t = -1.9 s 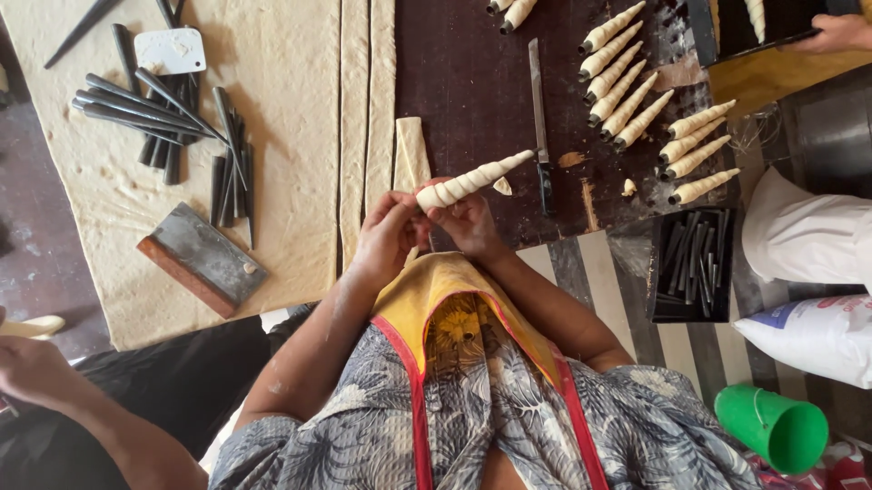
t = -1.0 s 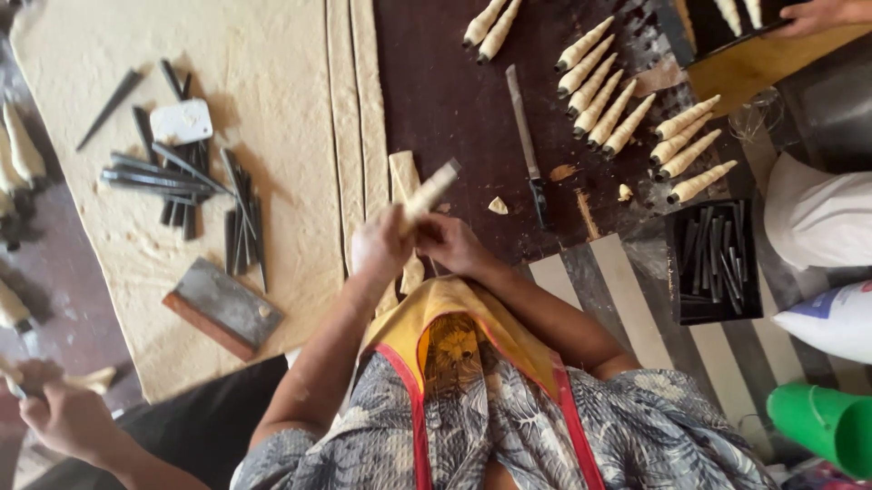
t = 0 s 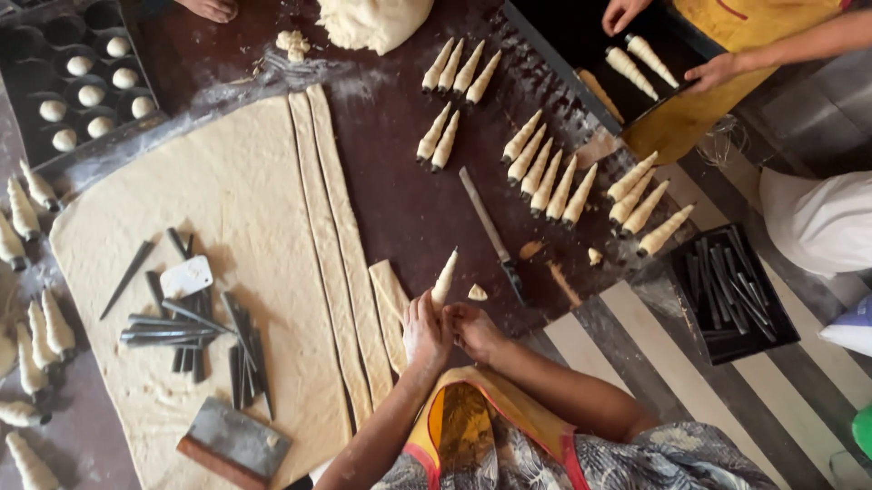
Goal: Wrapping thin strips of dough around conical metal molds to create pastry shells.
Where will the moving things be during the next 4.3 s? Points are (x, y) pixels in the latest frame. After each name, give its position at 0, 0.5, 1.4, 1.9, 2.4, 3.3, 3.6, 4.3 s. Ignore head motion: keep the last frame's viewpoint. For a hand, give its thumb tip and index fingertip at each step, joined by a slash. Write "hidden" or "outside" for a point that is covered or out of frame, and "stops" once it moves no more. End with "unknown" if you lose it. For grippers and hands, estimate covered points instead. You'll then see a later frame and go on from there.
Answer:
dough-wrapped cone mold: (444, 279) (401, 197) (439, 157) stops
conical metal mold: hidden hidden hidden (232, 359) (321, 383) (414, 356) (419, 377) (417, 362)
strip of dough: (388, 302) (388, 302) (388, 302) (329, 392) (367, 363) (378, 365) (383, 359) (388, 353)
left hand: (447, 308)/(428, 289) (399, 228)/(390, 216) (375, 316)/(368, 302) (256, 377)/(243, 376) (262, 378)/(280, 373) (408, 372)/(407, 361) (406, 379)/(420, 371) (401, 376)/(427, 374)
right hand: (444, 316)/(439, 311) (453, 295)/(447, 282) (438, 335)/(434, 323) (415, 354)/(414, 345) (443, 294)/(430, 293) (443, 322)/(433, 324) (435, 317)/(425, 310) (439, 317)/(431, 318)

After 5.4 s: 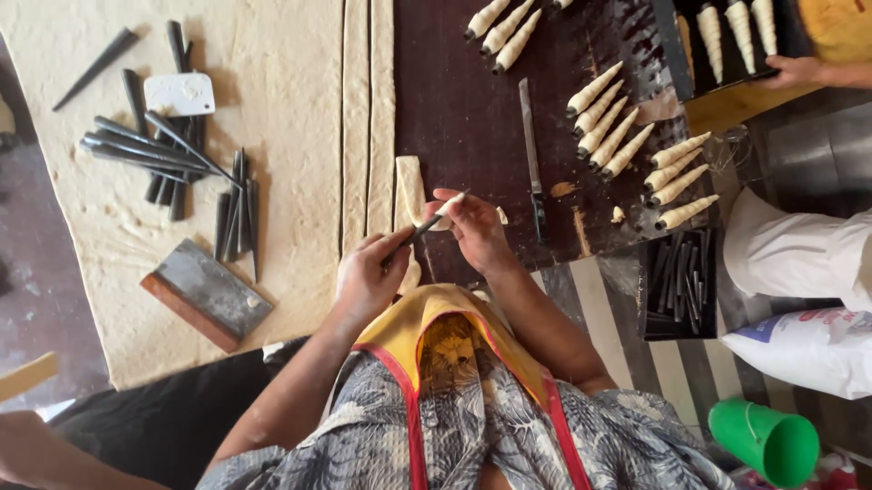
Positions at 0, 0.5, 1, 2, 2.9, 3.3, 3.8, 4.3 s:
conical metal mold: (426, 225) (432, 221) (432, 213) (425, 199) (426, 193) (436, 192) (413, 195) (415, 197)
strip of dough: (410, 195) (411, 195) (407, 189) (368, 197) (362, 197) (367, 185) (351, 188) (352, 200)
left hand: (407, 253)/(411, 238) (411, 249)/(411, 227) (408, 243)/(414, 232) (390, 239)/(392, 238) (385, 240)/(400, 233) (397, 235)/(395, 227) (380, 238)/(372, 227) (366, 238)/(368, 240)
right hand: (458, 206)/(442, 196) (453, 211)/(438, 196) (442, 208)/(429, 188) (430, 212)/(412, 191) (421, 211)/(407, 197) (422, 215)/(407, 200) (420, 216)/(391, 208) (396, 231)/(379, 215)

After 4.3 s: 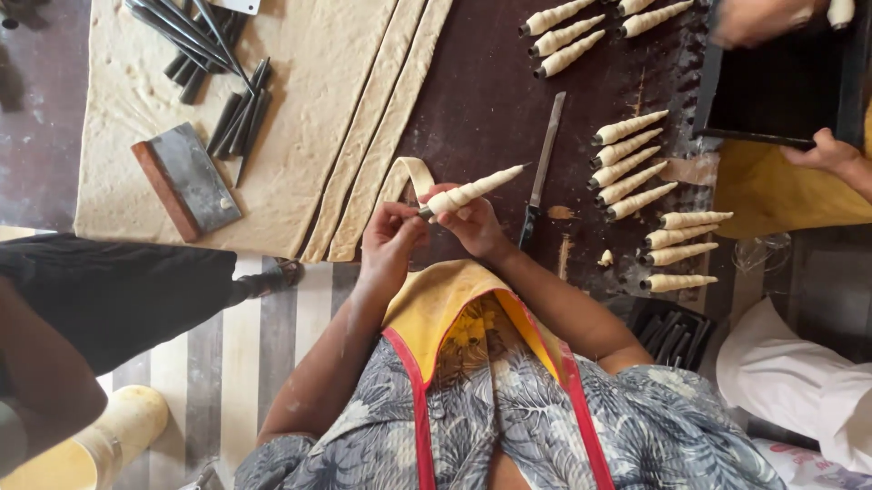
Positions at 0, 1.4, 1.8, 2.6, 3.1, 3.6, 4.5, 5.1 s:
conical metal mold: (470, 192) (491, 182) (502, 177) (469, 188) (471, 177) (531, 179) (610, 64) (610, 64)
strip of dough: (409, 174) (414, 220) (422, 221) (408, 252) (410, 237) (425, 232) (425, 232) (413, 207)
left hand: (410, 214)/(410, 217) (420, 207)/(416, 195) (423, 201)/(421, 198) (445, 214)/(440, 194) (437, 192)/(435, 168) (492, 209)/(490, 173) (529, 143)/(542, 115) (287, 125)/(280, 110)
right hand: (441, 218)/(429, 197) (437, 210)/(432, 186) (448, 209)/(435, 187) (426, 228)/(428, 217) (437, 227)/(444, 197) (469, 218)/(464, 211) (523, 212)/(524, 200) (443, 205)/(449, 197)

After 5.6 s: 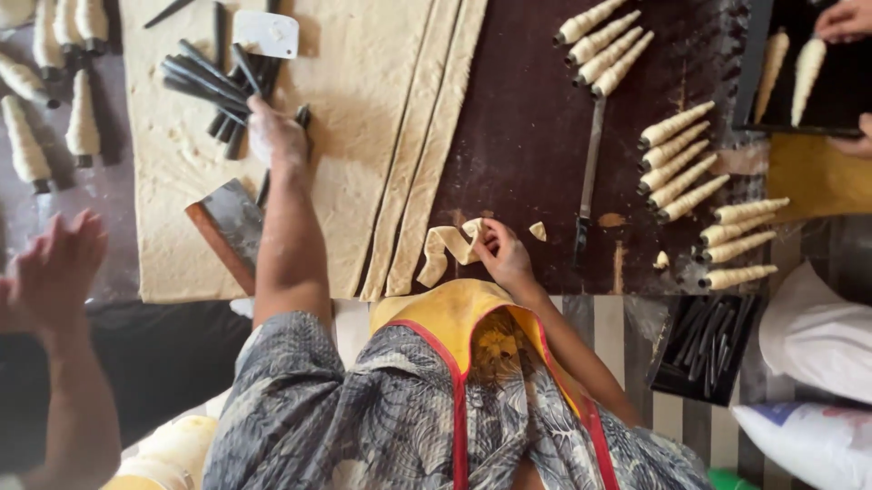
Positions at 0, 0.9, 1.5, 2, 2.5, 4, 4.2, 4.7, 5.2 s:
conical metal mold: (266, 88) (462, 231) (471, 229) (478, 236) (469, 241) (496, 223) stops
strip of dough: (448, 246) (478, 242) (473, 251) (490, 247) (484, 245) (483, 254) (481, 252) (467, 263) (464, 262)
left hand: (278, 114)/(265, 104) (455, 260)/(461, 259) (447, 242)/(450, 229) (452, 255)/(453, 239) (448, 255)/(465, 257) (466, 250)/(458, 240) (462, 247)/(458, 243) (458, 242)/(456, 238) (441, 233)/(443, 226)
right hand: (475, 241)/(486, 222) (498, 212)/(481, 218) (494, 230)/(487, 217) (509, 218)/(500, 204) (508, 220)/(496, 210) (499, 225)/(483, 214) (500, 224)/(483, 213) (497, 226)/(483, 215) (491, 229)/(483, 213)

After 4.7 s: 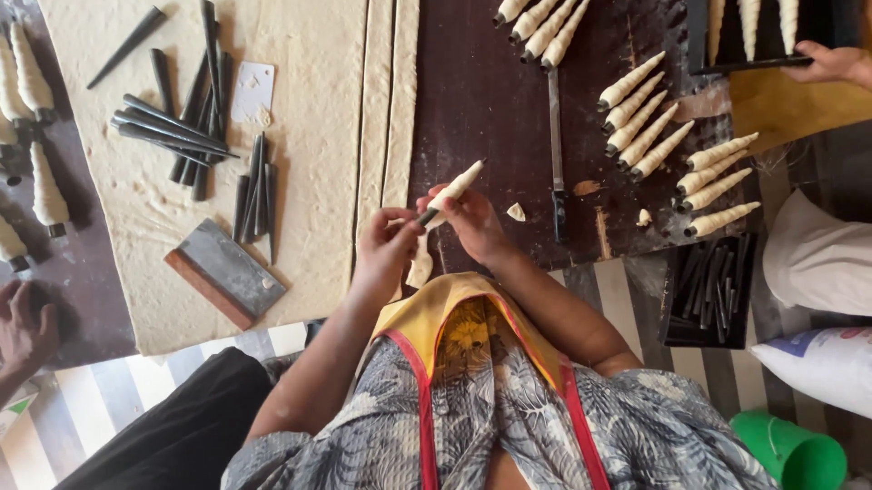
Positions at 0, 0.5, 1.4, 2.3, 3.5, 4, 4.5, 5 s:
conical metal mold: (450, 193) (448, 196) (442, 200) (453, 196) (466, 184) (473, 190) (457, 166) (420, 191)
strip of dough: (422, 249) (421, 248) (420, 247) (420, 247) (433, 208) (438, 203) hidden hidden
left hand: (415, 227)/(412, 224) (397, 221)/(398, 214) (402, 215)/(402, 214) (396, 215)/(403, 214) (419, 211)/(415, 204) (423, 212)/(418, 204) (422, 213)/(417, 204) (430, 233)/(422, 205)
right hand: (449, 202)/(434, 193) (444, 206)/(434, 191) (440, 213)/(428, 191) (433, 219)/(426, 198) (436, 212)/(428, 190) (439, 212)/(431, 189) (435, 209)/(425, 188) (418, 251)/(417, 234)

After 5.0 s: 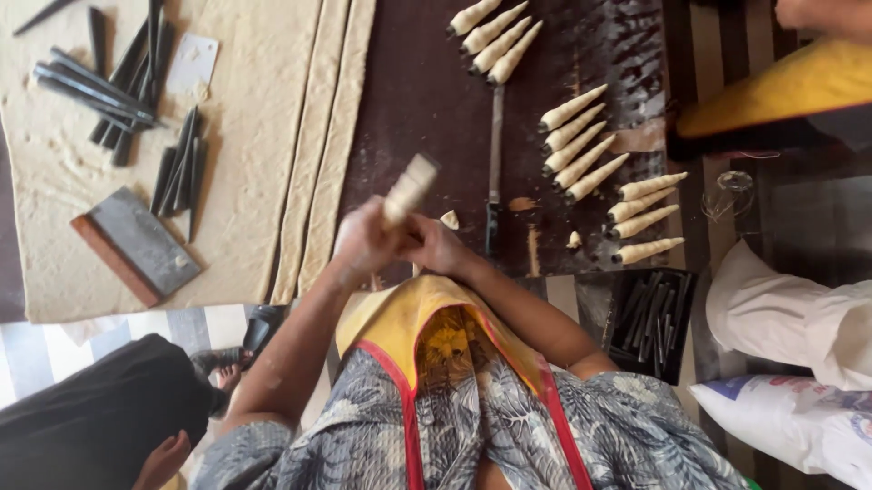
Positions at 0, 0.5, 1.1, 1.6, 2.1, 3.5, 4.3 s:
conical metal mold: (407, 193) (381, 189) (452, 149) (528, 67) stops
conical metal mold: hidden hidden hidden hidden hidden (218, 176) (299, 226)
long strip of dough: (341, 129) (341, 129) (341, 129) (341, 129) (327, 129) (282, 147) (328, 150)
left hand: (411, 236)/(406, 207) (373, 212)/(360, 196) (441, 178)/(435, 162) (495, 132)/(495, 106) (308, 254)/(307, 248) (214, 161)/(213, 155) (296, 238)/(307, 226)
right hand: (394, 253)/(394, 237) (382, 246)/(377, 213) (445, 214)/(447, 189) (520, 177)/(550, 132) (440, 235)/(436, 222) (338, 255)/(344, 224) (360, 57)/(381, 52)

